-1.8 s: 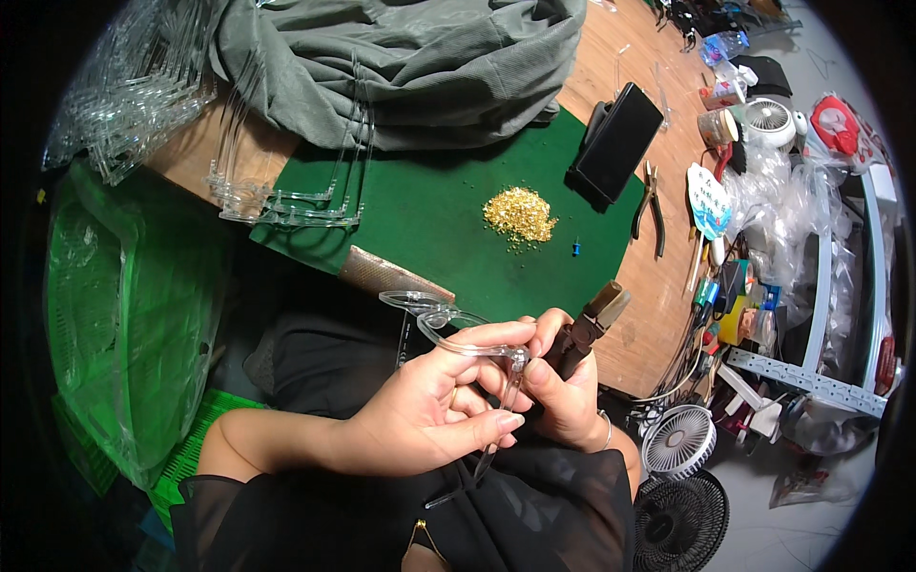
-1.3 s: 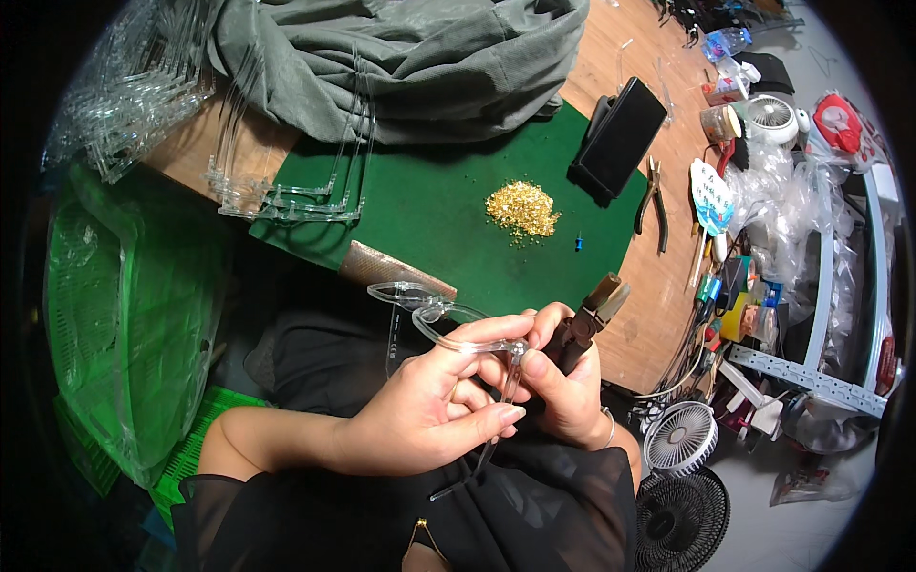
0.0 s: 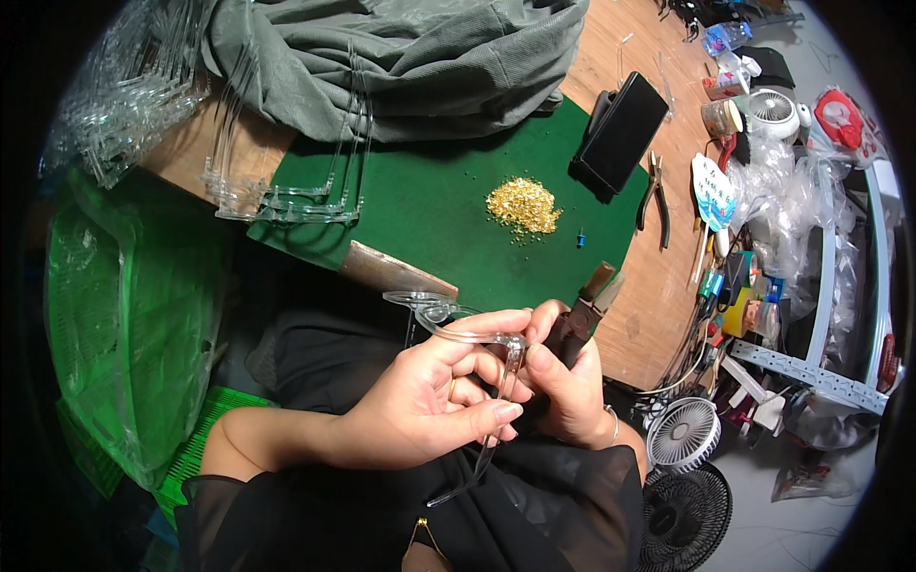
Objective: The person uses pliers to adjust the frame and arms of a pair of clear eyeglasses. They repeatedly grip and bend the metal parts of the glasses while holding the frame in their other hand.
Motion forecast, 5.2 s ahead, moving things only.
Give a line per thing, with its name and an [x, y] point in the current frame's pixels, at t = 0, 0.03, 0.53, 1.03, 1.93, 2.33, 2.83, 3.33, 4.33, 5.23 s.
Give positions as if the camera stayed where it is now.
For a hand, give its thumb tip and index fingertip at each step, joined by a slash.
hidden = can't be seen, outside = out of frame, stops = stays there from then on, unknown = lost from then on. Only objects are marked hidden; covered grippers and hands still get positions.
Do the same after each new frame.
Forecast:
clear eyeglass frame: [439, 312] [438, 311] [431, 305] [429, 315] [481, 281] [506, 288] [485, 275] [471, 244] [472, 234] [524, 233]
brown flat-jaw pliers: [581, 317] [583, 316] [526, 388] [524, 388] [528, 397] [536, 405] [524, 391] [545, 361] [536, 323] [541, 243]
left hand: [503, 412]/[515, 314] [501, 411]/[514, 313] [489, 407]/[499, 310] [491, 402]/[494, 308] [482, 417]/[528, 353] [506, 438]/[543, 389] [502, 427]/[526, 357] [492, 421]/[509, 302] [460, 398]/[499, 332] [487, 375]/[417, 182]
right hand: [530, 354]/[529, 339] [531, 354]/[529, 338] [507, 415]/[504, 409] [494, 402]/[510, 401] [526, 386]/[534, 363] [527, 380]/[537, 369] [516, 383]/[523, 351] [530, 366]/[538, 328] [519, 333]/[528, 312] [529, 253]/[537, 245]

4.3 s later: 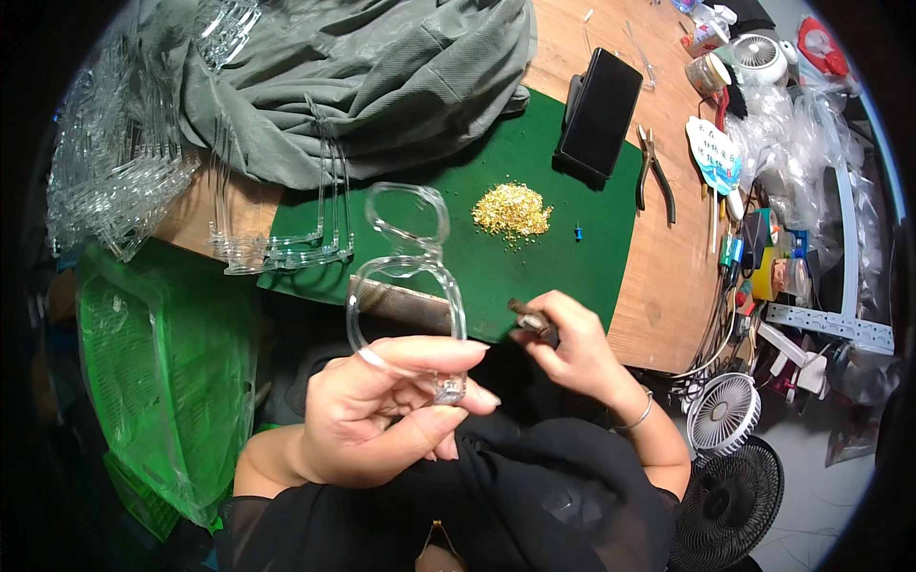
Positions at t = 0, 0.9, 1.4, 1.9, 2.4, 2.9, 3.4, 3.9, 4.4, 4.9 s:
clear eyeglass frame: [429, 260] [481, 249] [502, 238] [504, 224] [512, 239] [520, 244] [528, 270] [547, 291] [562, 311] [512, 242]
brown flat-jaw pliers: [541, 327] [538, 245] [578, 387] [587, 375] [587, 388] [584, 389] [543, 373] [535, 378] [532, 380] [538, 354]
left hand: [443, 414]/[466, 349] [472, 390]/[369, 223] [505, 380]/[444, 233] [496, 355]/[446, 219] [493, 372]/[453, 235] [494, 377]/[450, 235] [520, 425]/[467, 257] [524, 419]/[497, 286] [524, 407]/[526, 337] [519, 397]/[442, 227]
right hand: [527, 339]/[531, 317] [528, 257]/[535, 248] [509, 365]/[528, 360] [504, 362]/[516, 341] [498, 379]/[516, 357] [499, 388]/[517, 360] [537, 375]/[530, 343] [540, 369]/[531, 339] [540, 362]/[539, 345] [531, 366]/[521, 326]

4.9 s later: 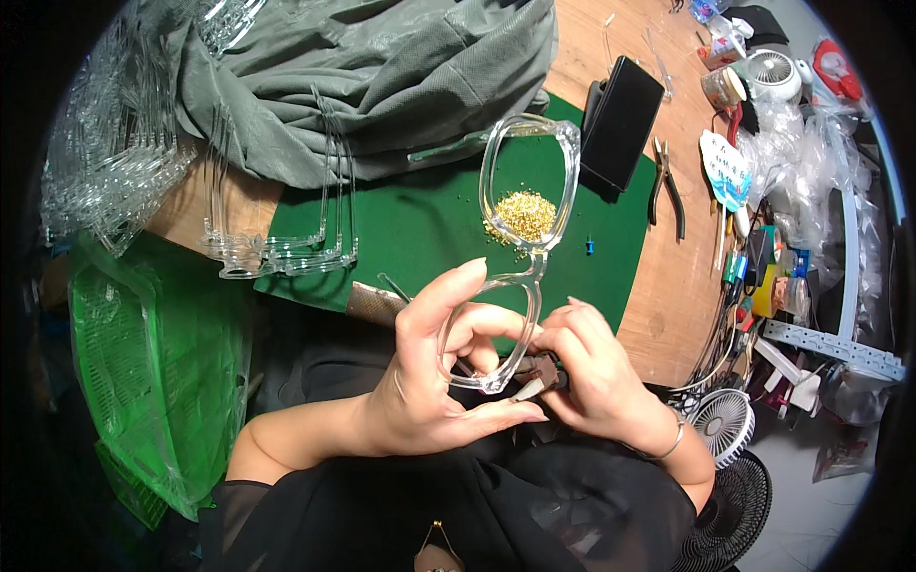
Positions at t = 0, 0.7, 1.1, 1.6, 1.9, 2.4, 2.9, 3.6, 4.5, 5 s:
clear eyeglass frame: [537, 266] [494, 256] [464, 241] [505, 245] [510, 241] [534, 265] [543, 272] [547, 285] [546, 292] [544, 297]
brown flat-jaw pliers: [548, 373] [546, 273] [542, 272] [534, 263] [599, 337] [597, 402] [597, 410] [592, 424] [608, 429] [548, 407]
left hand: [531, 420]/[468, 250] [477, 383]/[413, 242] [477, 396]/[379, 225] [505, 377]/[447, 233] [507, 373]/[454, 242] [515, 391]/[476, 274] [515, 396]/[487, 283] [509, 403]/[489, 281] [506, 423]/[481, 277] [510, 421]/[483, 282]
right hand: [539, 384]/[534, 345] [546, 279]/[547, 264] [543, 282]/[540, 263] [530, 275]/[533, 259] [536, 334]/[552, 324] [510, 390]/[532, 378] [511, 396]/[532, 385] [511, 409]/[527, 399] [525, 431]/[542, 395] [524, 417]/[528, 394]

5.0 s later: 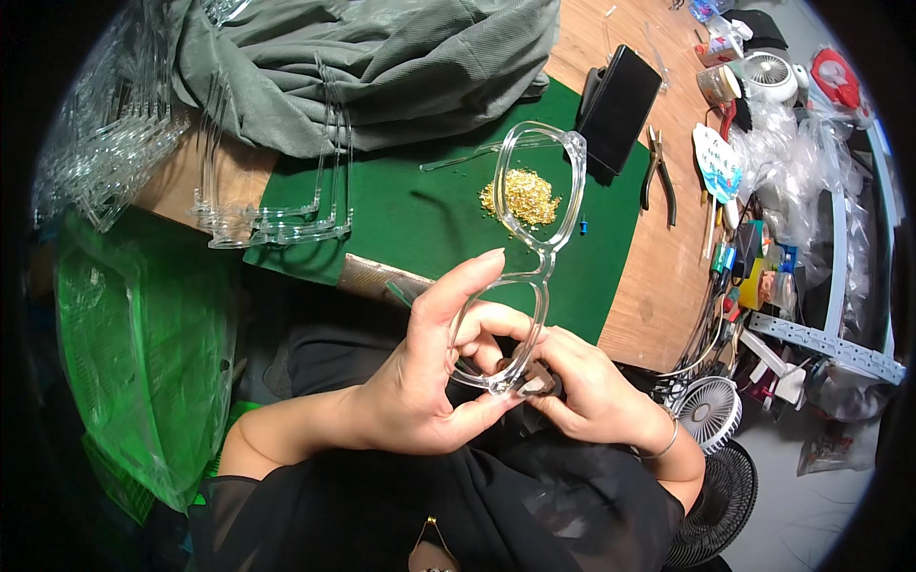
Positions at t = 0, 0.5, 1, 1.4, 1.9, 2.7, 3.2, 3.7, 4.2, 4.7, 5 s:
clear eyeglass frame: [545, 265] [555, 275] [567, 289] [555, 274] [533, 263] [523, 237] [484, 282] [475, 290] [442, 197] [525, 183] [531, 173]
brown flat-jaw pliers: [544, 382] [545, 384] [546, 384] [545, 389] [544, 390] [577, 386] [528, 406] [519, 400] [525, 390] [571, 286] [576, 293]
left hand: [508, 394]/[487, 245] [509, 399]/[497, 265] [510, 400]/[514, 298] [515, 404]/[503, 269] [502, 401]/[489, 251] [516, 373]/[498, 236] [495, 362]/[520, 330] [494, 368]/[521, 306] [490, 320]/[471, 227] [552, 352]/[477, 151] [547, 341]/[481, 147]
right hand: [519, 393]/[523, 368] [525, 389]/[534, 369] [532, 386]/[527, 355] [516, 409]/[521, 381] [518, 417]/[533, 397] [546, 416]/[538, 414] [520, 427]/[491, 457] [508, 415]/[504, 457] [512, 415]/[492, 424] [540, 291]/[543, 288] [543, 292]/[543, 282]

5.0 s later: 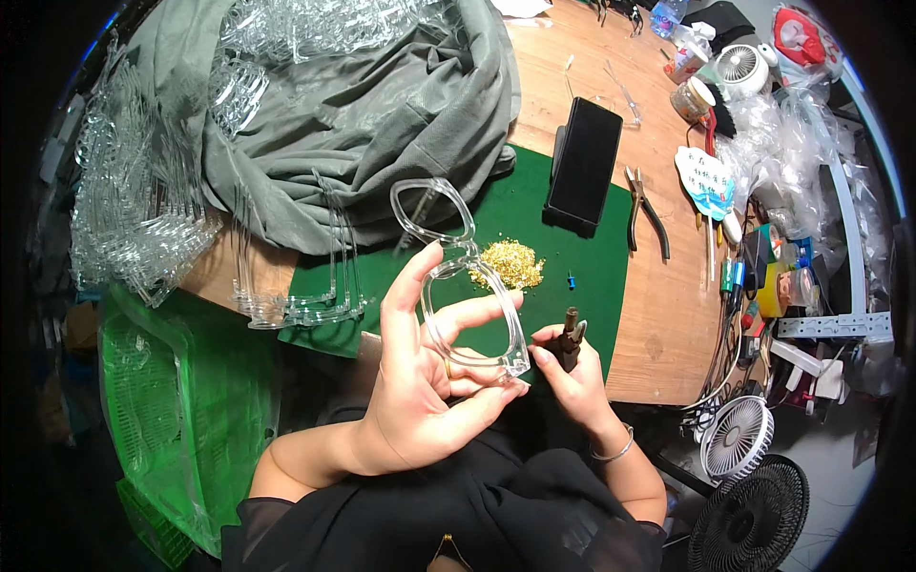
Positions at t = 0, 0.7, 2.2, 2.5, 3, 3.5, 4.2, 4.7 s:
clear eyeglass frame: [468, 255] [422, 262] [472, 424] [472, 431] [472, 429] [452, 431] stops
brown flat-jaw pliers: [568, 345] [567, 353] [564, 388] [556, 412] [559, 415] [545, 403] [525, 427] [522, 421]
left hand: [507, 387]/[426, 242] [463, 410]/[365, 256] [478, 439]/[493, 383] [483, 455]/[498, 397] [479, 460]/[497, 401] [465, 458]/[482, 412] [473, 455]/[486, 420] [470, 448]/[480, 421]
right hand: [537, 347]/[537, 339] [546, 349]/[555, 345] [514, 366]/[520, 358] [491, 403]/[505, 388] [492, 409]/[502, 393] [518, 423]/[522, 415] [491, 437]/[516, 446] [497, 439]/[509, 439]

